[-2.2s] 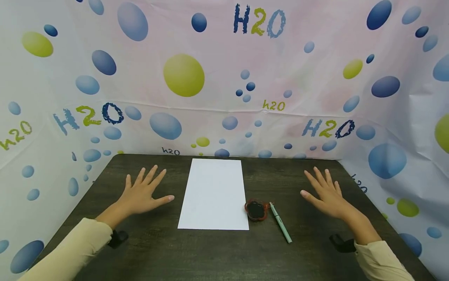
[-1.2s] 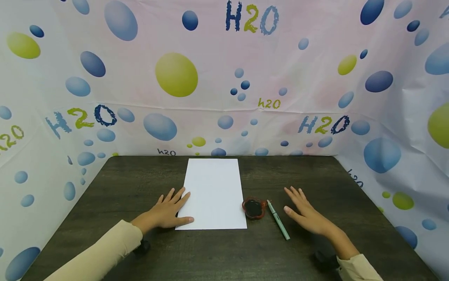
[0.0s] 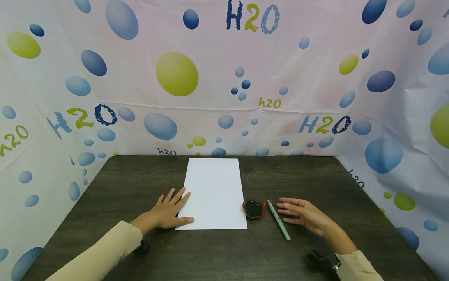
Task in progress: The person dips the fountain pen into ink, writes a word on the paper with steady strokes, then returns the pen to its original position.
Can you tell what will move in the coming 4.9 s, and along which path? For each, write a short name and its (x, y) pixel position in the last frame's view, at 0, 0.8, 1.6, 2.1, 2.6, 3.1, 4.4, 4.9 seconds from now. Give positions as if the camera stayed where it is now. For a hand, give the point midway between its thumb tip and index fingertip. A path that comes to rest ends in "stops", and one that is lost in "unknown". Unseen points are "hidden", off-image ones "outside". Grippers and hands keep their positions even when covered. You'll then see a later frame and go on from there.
pale green fountain pen: (279, 220) (279, 220) (279, 222) (279, 220) (280, 218) (280, 216) (288, 201) (287, 201)
right hand: (283, 202) (273, 209) (271, 213) (272, 209) (274, 205) (274, 203) stops

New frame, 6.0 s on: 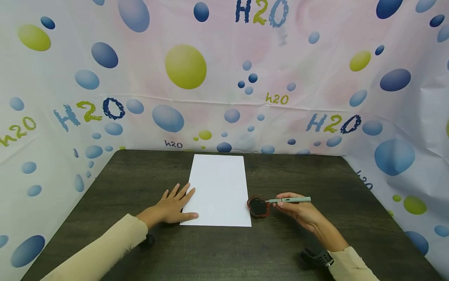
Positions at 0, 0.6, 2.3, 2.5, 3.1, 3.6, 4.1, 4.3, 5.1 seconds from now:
pale green fountain pen: (289, 200) (287, 199) (276, 197) (276, 197) (275, 197) (275, 196) stops
right hand: (277, 202) (273, 201) (264, 205) (264, 205) (263, 205) stops

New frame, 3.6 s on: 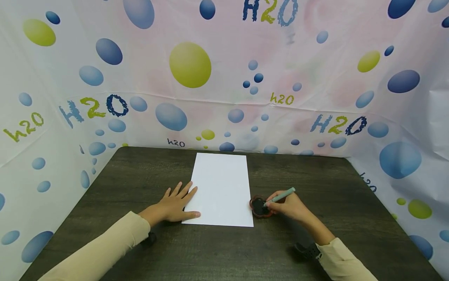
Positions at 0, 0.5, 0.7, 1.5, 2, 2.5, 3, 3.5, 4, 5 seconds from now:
pale green fountain pen: (279, 197) (280, 195) (282, 193) (281, 194) (281, 191) (270, 179) (250, 166) (235, 163) (228, 164) (224, 168)
right hand: (267, 205) (267, 204) (269, 200) (269, 202) (268, 199) (257, 186) (238, 171) (225, 169) (220, 171) (218, 174)

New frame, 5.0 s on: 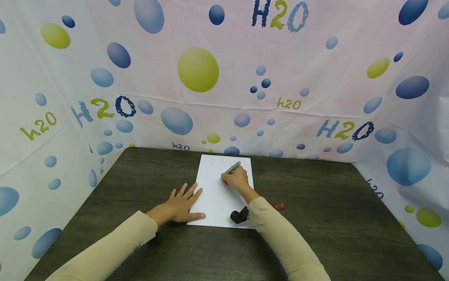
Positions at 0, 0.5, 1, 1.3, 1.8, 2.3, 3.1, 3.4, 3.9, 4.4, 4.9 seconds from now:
pale green fountain pen: (230, 170) (230, 171) (230, 171) (230, 171) (232, 171) (235, 171) (240, 171) (243, 171) (247, 171) stops
right hand: (223, 177) (223, 178) (223, 178) (223, 178) (225, 178) (229, 178) (234, 179) (236, 178) (241, 179) stops

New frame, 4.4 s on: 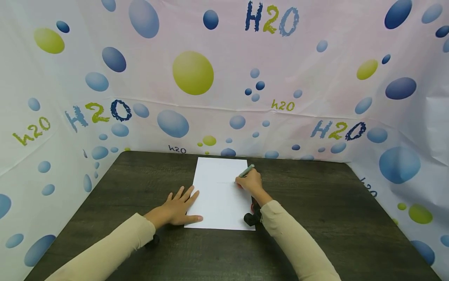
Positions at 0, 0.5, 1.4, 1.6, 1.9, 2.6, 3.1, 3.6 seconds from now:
pale green fountain pen: (245, 173) (245, 171) (235, 171) stops
right hand: (239, 181) (237, 179) (228, 177) (228, 177) (228, 177) (227, 178) stops

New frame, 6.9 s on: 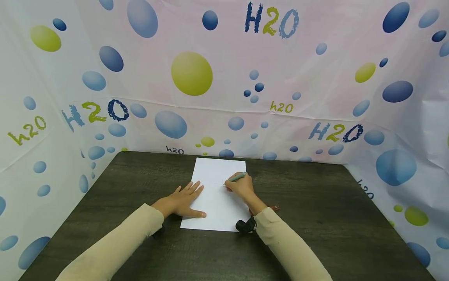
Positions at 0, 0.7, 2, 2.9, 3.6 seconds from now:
pale green fountain pen: (235, 179) (233, 179) (235, 184) (239, 187) (240, 187)
right hand: (227, 184) (226, 185) (229, 190) (234, 194) (234, 195)

